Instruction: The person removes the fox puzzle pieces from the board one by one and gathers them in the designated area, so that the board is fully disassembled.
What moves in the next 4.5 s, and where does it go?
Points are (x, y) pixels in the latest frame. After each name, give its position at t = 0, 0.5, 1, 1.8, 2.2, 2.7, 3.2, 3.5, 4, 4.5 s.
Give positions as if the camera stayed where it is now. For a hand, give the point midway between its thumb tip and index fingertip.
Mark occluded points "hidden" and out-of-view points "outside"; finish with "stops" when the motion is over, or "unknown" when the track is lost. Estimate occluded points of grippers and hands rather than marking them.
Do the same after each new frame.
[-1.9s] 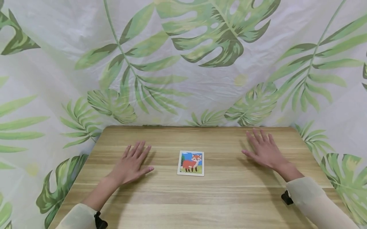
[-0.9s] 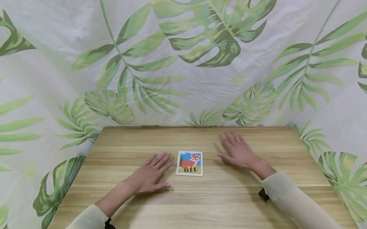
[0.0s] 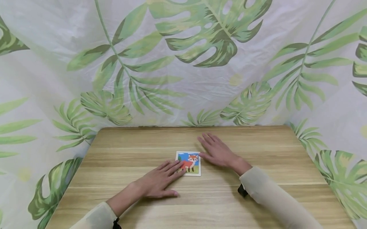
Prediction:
right hand: (193, 145) (185, 146) (181, 147) (177, 150) (175, 153) stops

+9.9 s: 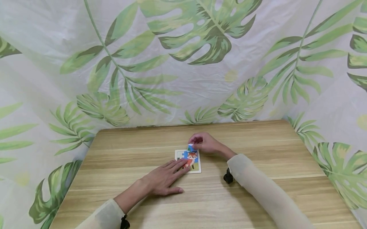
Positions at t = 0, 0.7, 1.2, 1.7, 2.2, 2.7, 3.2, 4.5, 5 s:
puzzle piece with tree and sky: (191, 148) (204, 149) (213, 150) (218, 151) stops
right hand: (184, 145) (196, 145) (205, 147) (210, 148) (211, 149) (210, 150) (210, 150) (187, 149) (181, 152)

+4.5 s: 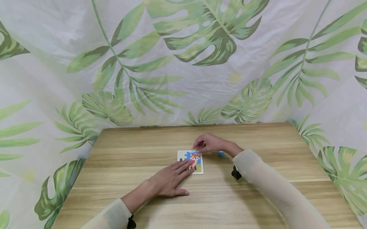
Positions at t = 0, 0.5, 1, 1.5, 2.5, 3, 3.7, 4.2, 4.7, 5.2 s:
puzzle piece with sky and fox ear: (190, 155) (190, 155) (190, 155) (190, 155) (189, 155) (189, 154) (190, 154) (192, 152) (198, 152) (208, 151)
right hand: (190, 150) (184, 152) (182, 154) (182, 155) (182, 155) (182, 155) (182, 154) (184, 152) (191, 151) (200, 150)

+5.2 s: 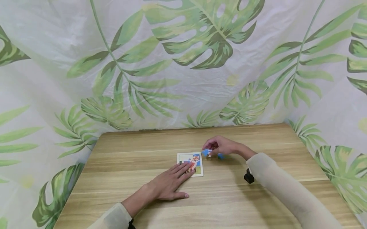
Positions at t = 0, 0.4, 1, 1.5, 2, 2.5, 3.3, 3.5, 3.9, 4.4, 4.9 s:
puzzle piece with sky and fox ear: (208, 153) (217, 152) (230, 154) (233, 155) (232, 155) (232, 154) (232, 156) (232, 156) (232, 156) (232, 156) hidden
right hand: (199, 152) (208, 152) (221, 153) (224, 154) (223, 154) (224, 154) (217, 150) (213, 150) (204, 150) (194, 153) (188, 156)

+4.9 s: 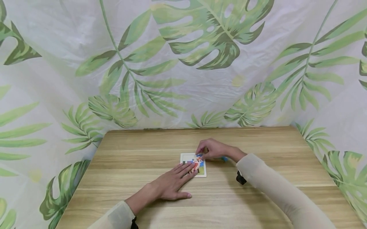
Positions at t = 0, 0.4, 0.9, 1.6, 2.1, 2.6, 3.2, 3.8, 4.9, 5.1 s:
puzzle piece with fox face: (200, 158) (200, 158) (199, 158) (200, 158) (200, 158) (199, 158) (199, 157) (201, 156) (220, 155) (224, 155)
right hand: (192, 156) (190, 158) (191, 159) (191, 159) (192, 159) (191, 157) (190, 156) (191, 155) (210, 153) (215, 153)

